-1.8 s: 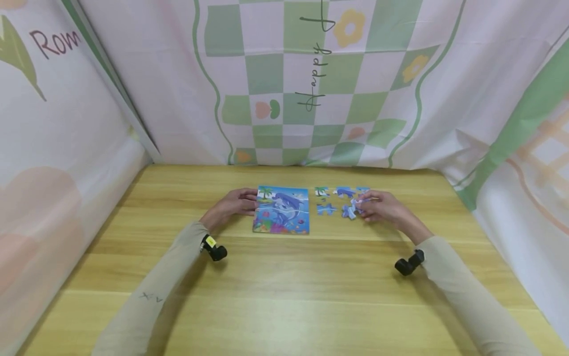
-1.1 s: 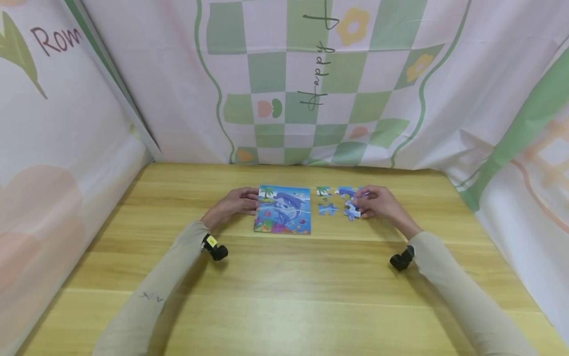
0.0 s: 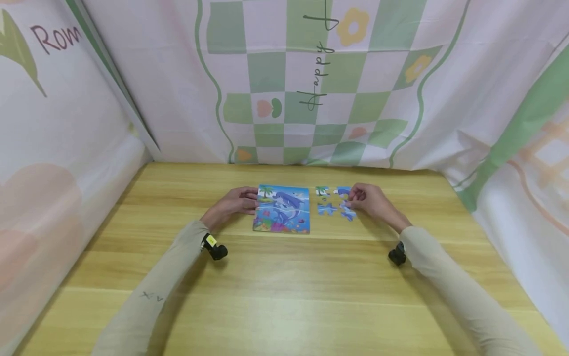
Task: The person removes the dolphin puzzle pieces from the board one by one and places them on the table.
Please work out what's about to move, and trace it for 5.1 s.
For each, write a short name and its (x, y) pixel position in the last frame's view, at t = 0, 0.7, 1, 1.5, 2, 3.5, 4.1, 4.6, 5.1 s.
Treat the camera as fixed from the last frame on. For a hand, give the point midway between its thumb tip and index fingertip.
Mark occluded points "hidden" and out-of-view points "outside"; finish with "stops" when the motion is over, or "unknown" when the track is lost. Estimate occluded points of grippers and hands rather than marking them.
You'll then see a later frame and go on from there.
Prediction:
puzzle piece with dolphin tail: (301, 209) (301, 209) (301, 209) (296, 211) (295, 211) (297, 209) (301, 208) (324, 204) (359, 206)
right hand: (360, 202) (319, 201) (305, 204) (302, 212) (302, 210) (307, 211) (311, 206) (339, 198) (375, 201)

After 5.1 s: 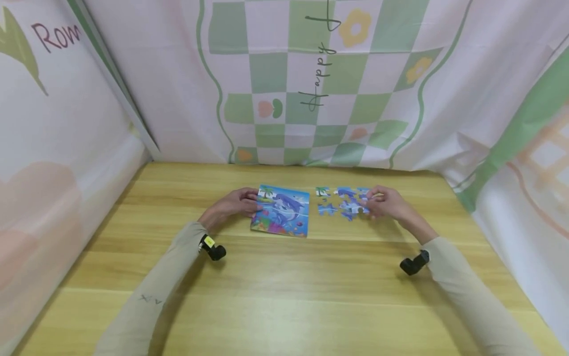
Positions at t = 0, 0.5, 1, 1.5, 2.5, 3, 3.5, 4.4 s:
puzzle piece with dolphin tail: (360, 207) (372, 212) stops
right hand: (376, 202) (389, 208) (386, 208) (384, 201) (296, 208) (275, 210) (275, 213) (280, 211)

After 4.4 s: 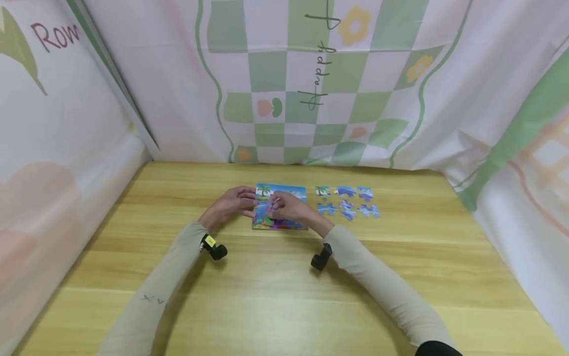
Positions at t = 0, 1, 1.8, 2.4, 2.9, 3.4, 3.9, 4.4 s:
corner puzzle piece with green seaweed: (262, 222) (277, 220) (318, 220) (331, 227) (329, 226) stops
right hand: (280, 211) (291, 210) (331, 209) (343, 222) (343, 222) (343, 223) (343, 219) (323, 214)

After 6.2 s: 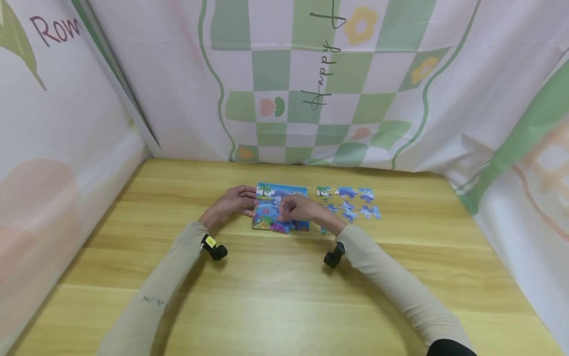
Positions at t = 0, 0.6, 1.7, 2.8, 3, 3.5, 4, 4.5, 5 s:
puzzle piece with magenta coral: (282, 226) (290, 228) (352, 226) (355, 230) stops
right hand: (292, 217) (300, 218) (357, 218) (358, 222) (357, 220) (350, 217) (330, 212) (309, 215) (307, 218)

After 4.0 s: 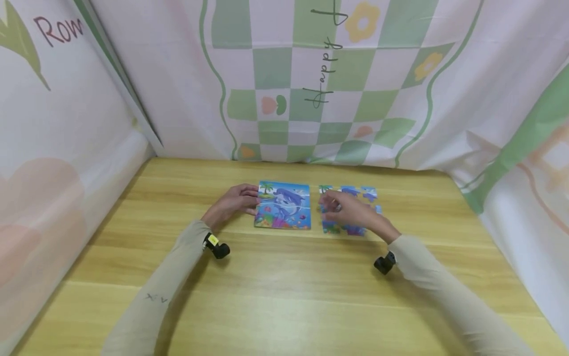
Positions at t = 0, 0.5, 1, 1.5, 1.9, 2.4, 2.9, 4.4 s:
blue corner puzzle piece with red fish: (301, 222) (301, 222) (300, 223) (301, 223) (300, 222) (301, 220) (318, 219) (380, 230)
right hand: (332, 211) (311, 214) (308, 217) (308, 216) (307, 215) (311, 205) (331, 206) (393, 223)

